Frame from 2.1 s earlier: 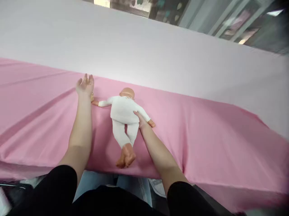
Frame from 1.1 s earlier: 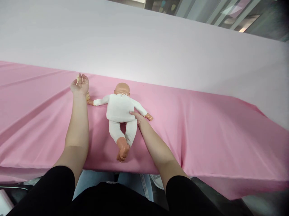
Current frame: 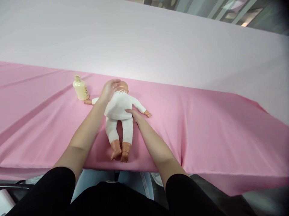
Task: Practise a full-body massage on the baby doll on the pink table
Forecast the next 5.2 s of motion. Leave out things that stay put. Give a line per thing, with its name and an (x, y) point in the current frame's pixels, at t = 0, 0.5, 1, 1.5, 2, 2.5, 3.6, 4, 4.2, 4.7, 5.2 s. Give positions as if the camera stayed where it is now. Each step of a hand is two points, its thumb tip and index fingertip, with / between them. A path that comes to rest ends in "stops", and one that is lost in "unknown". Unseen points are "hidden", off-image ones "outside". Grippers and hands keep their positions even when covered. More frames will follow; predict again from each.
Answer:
left hand: (114, 81)/(119, 82) (130, 106)/(133, 103) (123, 97)/(124, 100) (125, 109)/(125, 100) (122, 110)/(123, 102) (123, 111)/(123, 101) (122, 108)/(121, 99) (120, 106)/(119, 98) stops
right hand: (124, 110)/(122, 110) (133, 103)/(136, 108) (134, 104)/(135, 106) (132, 104)/(133, 104) (122, 111)/(121, 103) (121, 106)/(124, 100) (125, 103)/(130, 97) (124, 104)/(129, 98) (124, 106)/(128, 99) (122, 110)/(123, 103) (120, 107)/(119, 100)

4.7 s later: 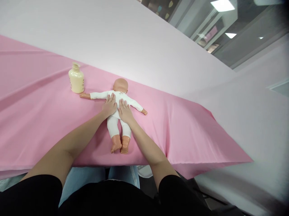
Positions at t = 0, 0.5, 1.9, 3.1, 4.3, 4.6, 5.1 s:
left hand: (115, 103)/(114, 95) (115, 103)/(115, 96) (120, 108)/(120, 108) (117, 102)/(119, 102) (116, 101)/(116, 95) (121, 103)/(121, 105) (122, 107)/(121, 107)
right hand: (118, 108)/(120, 100) (117, 104)/(116, 97) (122, 107)/(122, 108) (126, 104)/(124, 102) (126, 103)/(127, 98) (128, 106)/(124, 104) (122, 110)/(122, 108)

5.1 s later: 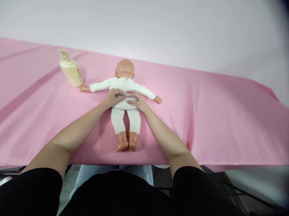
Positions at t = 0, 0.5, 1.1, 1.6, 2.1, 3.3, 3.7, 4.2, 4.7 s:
left hand: (126, 97)/(125, 98) (120, 91)/(121, 91) (121, 93)/(122, 91) (120, 92)/(122, 93) (120, 93)/(123, 88) (127, 102)/(125, 99) (124, 96)/(124, 96) (123, 93)/(123, 94) (121, 93)/(124, 90)
right hand: (126, 101)/(127, 99) (130, 95)/(128, 93) (131, 93)/(130, 91) (132, 92)/(132, 93) (131, 93)/(131, 87) (128, 102)/(128, 101) (130, 96)/(129, 97) (130, 95)/(130, 95) (132, 92)/(131, 92)

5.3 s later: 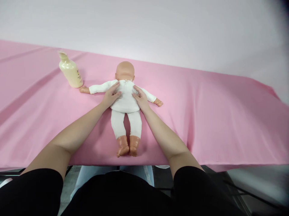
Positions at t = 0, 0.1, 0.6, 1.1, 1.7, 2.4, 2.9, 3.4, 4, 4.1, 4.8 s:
left hand: (123, 92)/(121, 85) (123, 92)/(123, 87) (123, 92)/(119, 100) (125, 99)/(120, 99) (125, 98)/(121, 98) (123, 95)/(122, 95) (123, 95)/(122, 94) (123, 95)/(123, 91) (122, 95)/(121, 84) (123, 95)/(123, 88) (125, 99)/(125, 96)
right hand: (132, 93)/(133, 87) (132, 92)/(133, 87) (132, 96)/(131, 98) (127, 99)/(129, 99) (129, 95)/(129, 96) (131, 94)/(130, 93) (131, 93)/(132, 89) (131, 93)/(133, 87) (131, 94)/(133, 86) (131, 94)/(132, 86) (127, 99)/(127, 95)

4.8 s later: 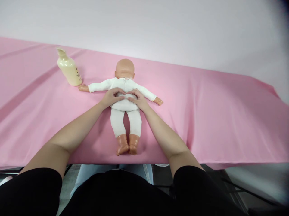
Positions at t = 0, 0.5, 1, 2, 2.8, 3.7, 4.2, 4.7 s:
left hand: (125, 97)/(125, 95) (124, 95)/(124, 94) (123, 94)/(123, 94) (122, 93)/(124, 90) (120, 87)/(120, 83) (124, 96)/(123, 96) (125, 100)/(123, 98) (124, 96)/(124, 96)
right hand: (127, 97)/(127, 94) (129, 94)/(128, 95) (130, 93)/(129, 92) (130, 92)/(130, 89) (130, 92)/(132, 85) (130, 95)/(130, 97) (127, 101)/(130, 99) (129, 96)/(129, 93)

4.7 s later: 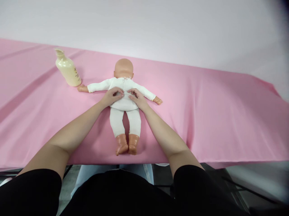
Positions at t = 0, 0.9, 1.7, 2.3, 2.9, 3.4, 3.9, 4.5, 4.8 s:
left hand: (123, 96)/(123, 96) (121, 92)/(121, 92) (121, 92)/(122, 86) (122, 93)/(124, 89) (123, 96)/(125, 94) (122, 94)/(122, 94) (122, 94)/(123, 89) (121, 94)/(123, 91) (122, 94)/(122, 93)
right hand: (128, 95)/(128, 93) (130, 92)/(128, 92) (131, 91)/(129, 89) (131, 94)/(127, 92) (127, 97)/(126, 96) (129, 92)/(129, 92) (130, 92)/(130, 87) (129, 92)/(130, 86) (129, 95)/(128, 92)

